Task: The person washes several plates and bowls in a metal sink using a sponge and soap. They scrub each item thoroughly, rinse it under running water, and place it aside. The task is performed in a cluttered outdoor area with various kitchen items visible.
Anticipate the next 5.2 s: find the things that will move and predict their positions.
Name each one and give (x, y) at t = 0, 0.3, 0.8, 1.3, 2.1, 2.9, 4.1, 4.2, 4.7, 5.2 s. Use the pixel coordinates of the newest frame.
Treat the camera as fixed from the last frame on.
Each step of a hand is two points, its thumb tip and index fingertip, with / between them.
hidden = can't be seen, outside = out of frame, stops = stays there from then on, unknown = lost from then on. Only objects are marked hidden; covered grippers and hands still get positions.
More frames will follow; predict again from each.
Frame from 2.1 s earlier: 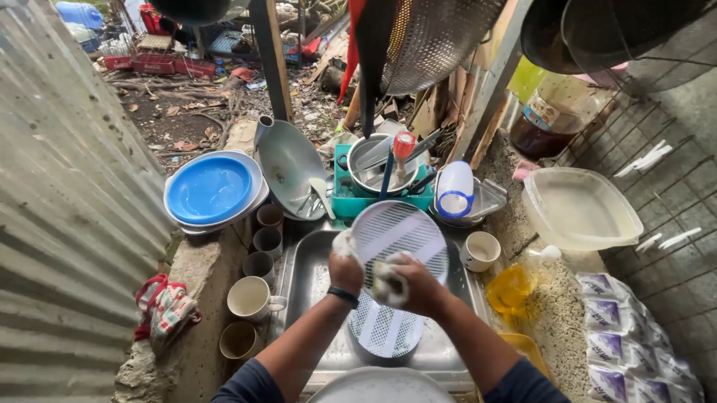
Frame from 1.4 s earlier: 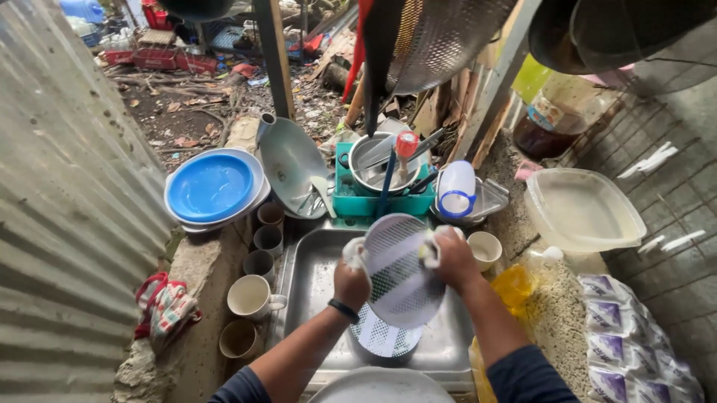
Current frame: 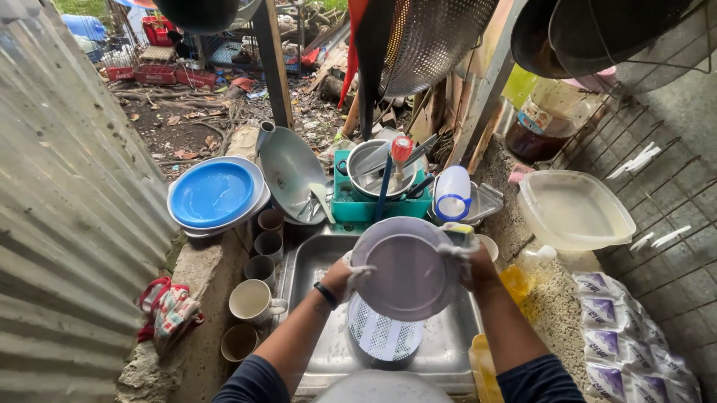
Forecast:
lavender patterned plate: (404, 269) (413, 277) (406, 284) (405, 272) (389, 241) (399, 236) (380, 233) (384, 239) (383, 273) (380, 319)
soapy yellow-green sponge: (456, 234) (411, 245) (413, 239) (427, 230) (405, 246) (382, 276) (418, 247) (423, 249) (412, 248) (426, 321)
left hand: (374, 273)/(372, 256) (404, 281)/(397, 253) (406, 282)/(396, 261) (400, 265)/(395, 262) (338, 244)/(359, 245) (369, 244)/(366, 243) (377, 265)/(368, 261) (386, 270)/(374, 259) (378, 296)/(374, 297) (376, 351)/(389, 347)
right hand: (427, 255)/(440, 229) (404, 252)/(411, 246) (403, 243)/(399, 232) (424, 237)/(434, 222) (398, 256)/(400, 255) (373, 290)/(371, 277) (401, 264)/(406, 244) (411, 263)/(417, 240) (401, 256)/(412, 231) (421, 329)/(422, 320)

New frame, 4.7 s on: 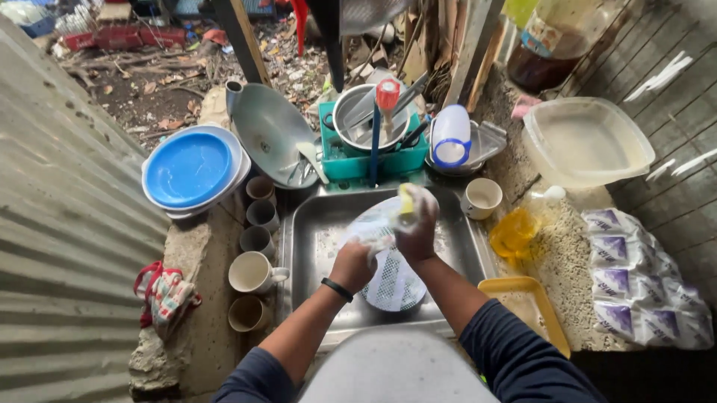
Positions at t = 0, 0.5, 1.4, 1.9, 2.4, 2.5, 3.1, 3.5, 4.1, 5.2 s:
lavender patterned plate: (381, 233) (384, 275) stops
soapy yellow-green sponge: (409, 205) (431, 271) (415, 267) stops
small blue plastic plate: (189, 169) (189, 169) (192, 168) (192, 169) (201, 167) (201, 169) (202, 168) (198, 169) (203, 166) (121, 106)
left hand: (378, 257)/(374, 259) (382, 307)/(395, 302) (160, 195)/(154, 196) (154, 192)/(145, 191) (162, 185)/(154, 188) (152, 190)/(156, 188) (159, 184)/(153, 190) (146, 178)/(144, 180) (163, 178)/(158, 179) (107, 121)/(87, 103)
right hand: (398, 215)/(407, 187) (426, 279)/(427, 271) (407, 280)/(409, 274) (405, 286)/(412, 283) (406, 284)/(414, 280) (407, 285)/(417, 281) (406, 287)/(416, 281) (405, 287)/(409, 280) (407, 286)/(408, 281) (409, 280)/(409, 277)

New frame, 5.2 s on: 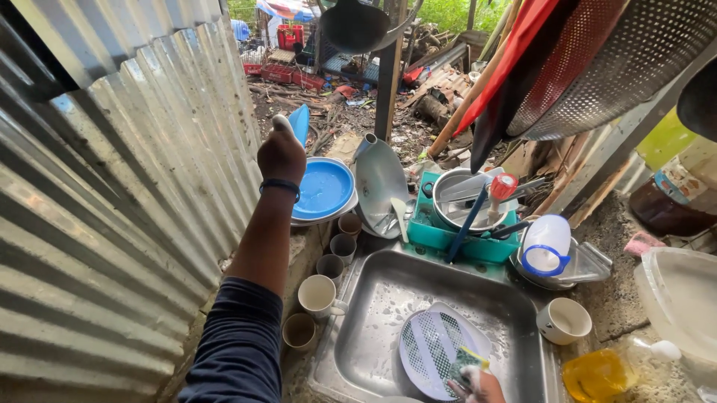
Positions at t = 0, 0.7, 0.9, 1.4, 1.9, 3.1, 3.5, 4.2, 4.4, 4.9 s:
soapy yellow-green sponge: (470, 363) (457, 262) (436, 304) (453, 294) (459, 292) (448, 307) (447, 300) (480, 277) (489, 288) (484, 302)
small blue plastic plate: (296, 130) (450, 280) (454, 287) (478, 308) (481, 313) (472, 286) (471, 292) (469, 294) (464, 285) (458, 288)
left hand: (283, 137)/(277, 122) (421, 258)/(422, 246) (420, 259)/(424, 248) (447, 285)/(449, 276) (450, 282)/(454, 271) (438, 271)/(443, 252) (436, 276)/(444, 259) (435, 273)/(445, 260) (429, 265)/(436, 253) (424, 268)/(431, 254)
right hand: (461, 371)/(461, 368) (456, 276)/(461, 254) (433, 309)/(429, 304) (444, 295)/(450, 291) (452, 295)/(460, 292) (434, 311)/(440, 307) (445, 303)/(445, 298) (473, 274)/(478, 268) (488, 287)/(491, 288) (487, 306)/(484, 307)

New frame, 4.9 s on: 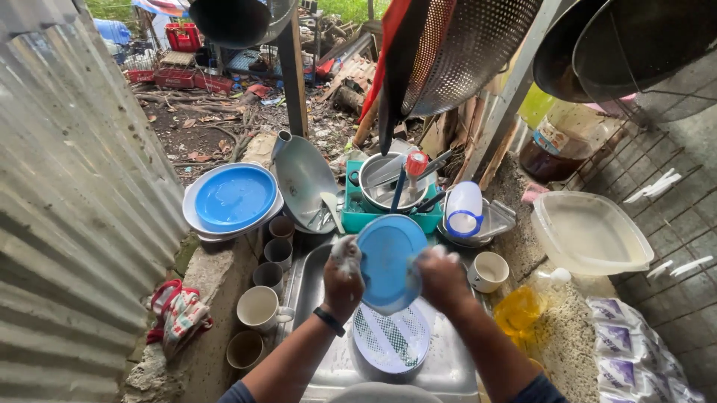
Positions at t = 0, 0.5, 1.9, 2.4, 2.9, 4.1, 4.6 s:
soapy yellow-green sponge: (419, 270) (418, 266) (419, 243) (418, 245) (392, 247) (436, 265) (433, 287)
small blue plastic plate: (392, 263) (392, 264) (409, 289) (408, 286) (406, 257) (401, 264) (394, 293)
left hand: (358, 252)/(362, 238) (360, 252)/(364, 242) (388, 271)/(395, 280) (380, 282)/(392, 278) (383, 252)/(390, 252) (366, 277)/(367, 286) (393, 327)/(388, 327)
right hand: (422, 273)/(420, 275) (419, 270)/(416, 264) (412, 254)/(417, 245) (402, 259)/(407, 246) (380, 266)/(382, 249) (436, 266)/(437, 246) (423, 288)/(420, 286)

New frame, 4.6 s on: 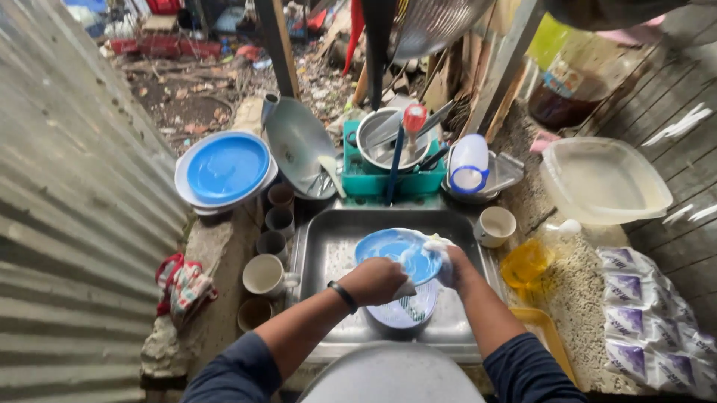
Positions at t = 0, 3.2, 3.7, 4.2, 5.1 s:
soapy yellow-green sponge: (438, 247) hidden hidden (534, 337) (398, 262)
small blue plastic plate: (398, 256) (372, 303) stops
blue plastic plate: (227, 168) (182, 132) (191, 98) (342, 208) (413, 249)
left hand: (398, 289)/(392, 290) (149, 139)/(148, 131) (189, 125)/(182, 121) (307, 210)/(309, 201) (385, 239)/(390, 235)

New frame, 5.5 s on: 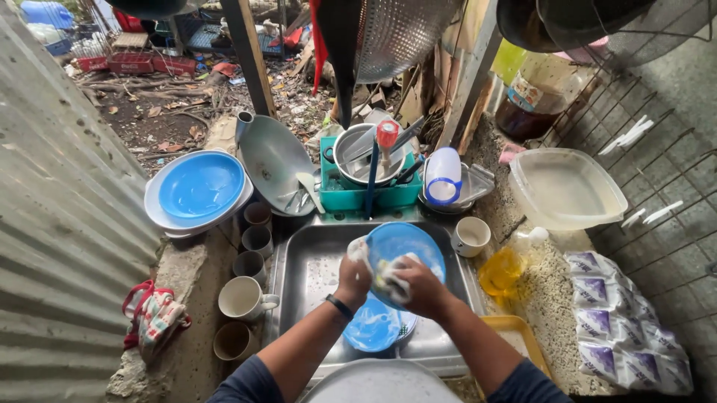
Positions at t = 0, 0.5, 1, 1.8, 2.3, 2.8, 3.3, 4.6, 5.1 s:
soapy yellow-green sponge: (390, 279) (402, 279) (381, 278) (401, 267) (377, 269) (376, 256) (431, 221) (394, 229) (401, 255)
blue plastic plate: (404, 263) (386, 257) (393, 247) (383, 242) (395, 243) (403, 250) (398, 246) (392, 271) (399, 229)
left hand: (370, 253)/(373, 247) (351, 243)/(357, 244) (352, 235)/(356, 229) (343, 226)/(345, 224) (353, 229)/(354, 230) (368, 240)/(373, 245) (362, 233)/(356, 228) (383, 242)/(382, 253) (389, 233)/(391, 237)
right hand: (386, 289)/(389, 284) (394, 287)/(401, 285) (376, 288)/(377, 284) (395, 273)/(399, 274) (371, 274)/(371, 273) (365, 267)/(366, 259) (406, 246)/(412, 222) (381, 233)/(389, 236) (399, 262)/(397, 238)

